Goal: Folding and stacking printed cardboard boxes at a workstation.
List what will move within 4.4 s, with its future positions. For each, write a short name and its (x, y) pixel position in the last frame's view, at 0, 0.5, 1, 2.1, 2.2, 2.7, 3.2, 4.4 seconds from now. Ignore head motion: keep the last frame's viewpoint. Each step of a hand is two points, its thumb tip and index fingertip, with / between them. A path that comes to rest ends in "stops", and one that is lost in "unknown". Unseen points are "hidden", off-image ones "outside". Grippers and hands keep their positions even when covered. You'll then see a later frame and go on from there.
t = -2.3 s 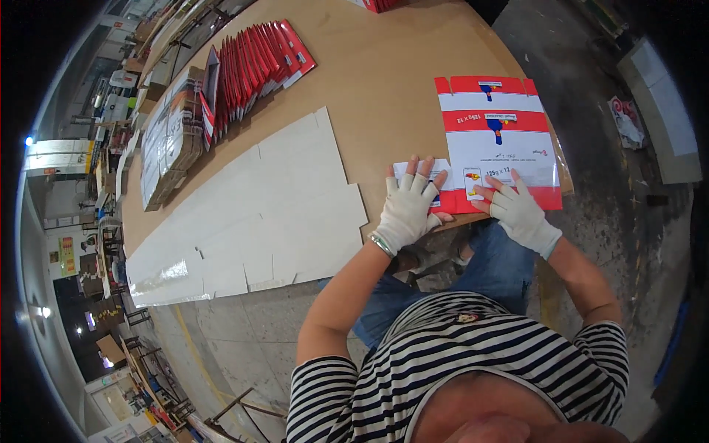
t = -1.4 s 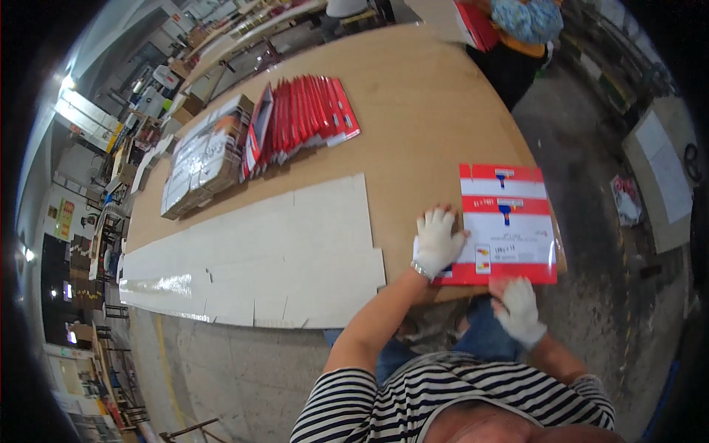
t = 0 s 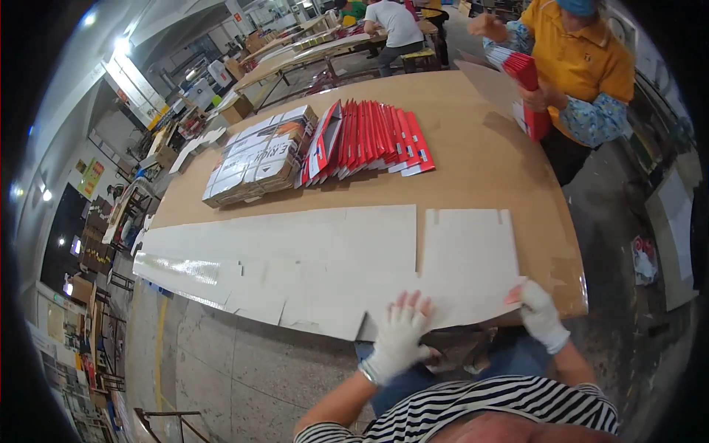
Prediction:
red and white printed cardboard box: (454, 271) (514, 292) (518, 282) (514, 265) (530, 257) (519, 274) (529, 275) (529, 273)
left hand: (436, 352)/(429, 302) (456, 311)/(461, 297) (500, 313)/(507, 293) (433, 321)/(439, 315) (437, 316)/(441, 306) (420, 337)/(438, 299) (423, 292)/(367, 279) (472, 312)/(479, 285)
right hand: (522, 309)/(511, 302) (562, 335)/(564, 322) (568, 322)/(590, 318) (555, 298)/(548, 278) (556, 302)/(555, 278) (509, 333)/(503, 311) (512, 332)/(510, 310) (511, 321)/(502, 310)

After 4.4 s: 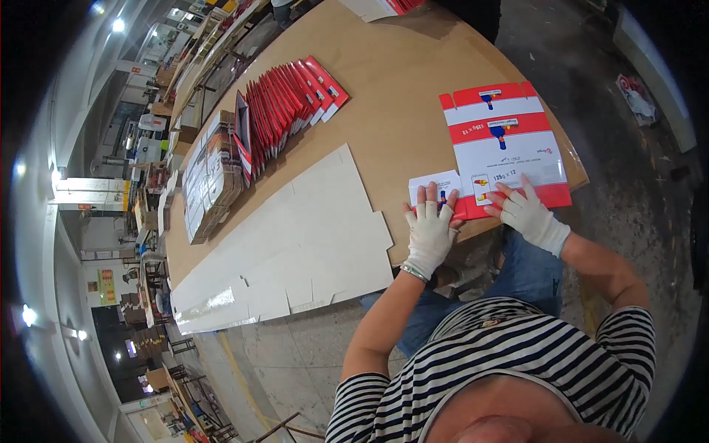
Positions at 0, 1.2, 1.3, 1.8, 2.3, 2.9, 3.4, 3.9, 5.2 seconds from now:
red and white printed cardboard box: (498, 158) (426, 100) (392, 73) (336, 79) stops
red and white printed cardboard box: (327, 230) (327, 230) (327, 230) (334, 225) (485, 188) (500, 164) (533, 173) (464, 168) (488, 163)
left hand: (459, 221)/(452, 191) (420, 287)/(386, 259) (414, 293)/(385, 268) (397, 276)/(385, 257) (424, 248)/(426, 231) (507, 225)/(501, 212) (534, 232)/(528, 193) (517, 265)/(506, 215) (433, 260)/(427, 227)
right hand: (506, 215)/(490, 207) (504, 90)/(498, 82) (445, 61)/(440, 56) (395, 210)/(373, 201) (579, 208)/(572, 206) (579, 181)/(587, 156) (529, 225)/(526, 210) (535, 182)/(521, 164) (517, 221)/(497, 203)

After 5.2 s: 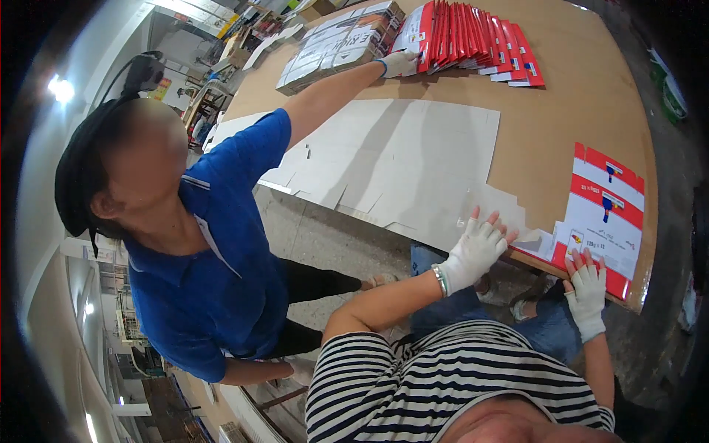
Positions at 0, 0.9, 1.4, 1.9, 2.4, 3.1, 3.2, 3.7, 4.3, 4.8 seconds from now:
red and white printed cardboard box: (593, 225) (594, 225) (596, 225) (596, 227) (596, 224) (595, 168) (600, 158) (521, 53) (531, 74) hidden
red and white printed cardboard box: (435, 166) (435, 166) (435, 166) (435, 166) (435, 166) (435, 166) (435, 166) (436, 157) (556, 234) (575, 237)
left hand: (497, 257)/(514, 228) (506, 219)/(496, 193) (531, 254)/(546, 222) (531, 253)/(545, 223) (549, 240)/(553, 204) (489, 261)/(478, 220) (477, 262)/(466, 220) (461, 248)/(460, 229) (479, 247)/(492, 221) (532, 269)/(542, 256)
right hand: (570, 285)/(570, 259) (567, 279)/(566, 255) (569, 272)/(564, 250) (566, 276)/(561, 254) (569, 278)/(562, 256) (645, 228)/(644, 215) (650, 211)/(649, 195) (537, 76)/(539, 65) (610, 303)/(604, 294) (602, 310)/(617, 294)

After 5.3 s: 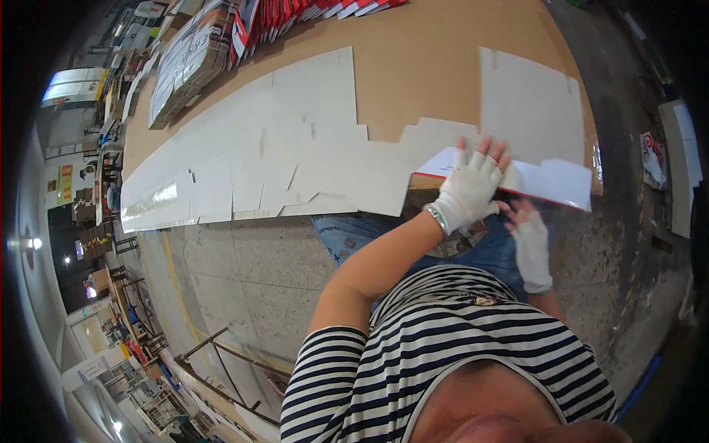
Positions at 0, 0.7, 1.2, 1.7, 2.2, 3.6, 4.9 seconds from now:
red and white printed cardboard box: (517, 138) (487, 110) (513, 105) (509, 125) (505, 123) (508, 124) outside
red and white printed cardboard box: (302, 122) (302, 122) (302, 122) (302, 122) (302, 122) (302, 122) (316, 104)
left hand: (500, 200)/(507, 155) (409, 204)/(415, 174) (413, 170)/(408, 154) (383, 193)/(372, 151) (398, 148)/(374, 135) (465, 141)/(447, 105) (369, 204)/(368, 191)
right hand: (527, 210)/(528, 199) (550, 160)/(539, 132) (554, 174)/(546, 138) (499, 197)/(488, 168) (500, 194)/(487, 169) (506, 202)/(489, 175) (399, 137)/(385, 113)

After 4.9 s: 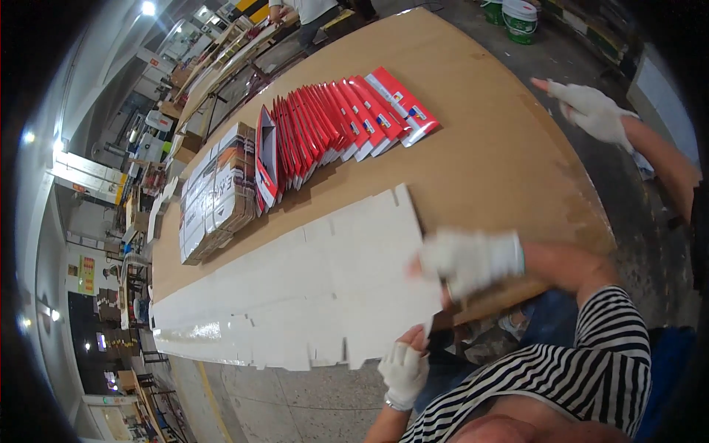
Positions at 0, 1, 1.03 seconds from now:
red and white printed cardboard box: (371, 277) (521, 254) (519, 252)
left hand: (426, 344)/(424, 335) (487, 299)/(488, 282) (488, 293)/(487, 276)
right hand: (442, 284)/(425, 265) (566, 273)/(575, 242) (563, 266)/(573, 236)

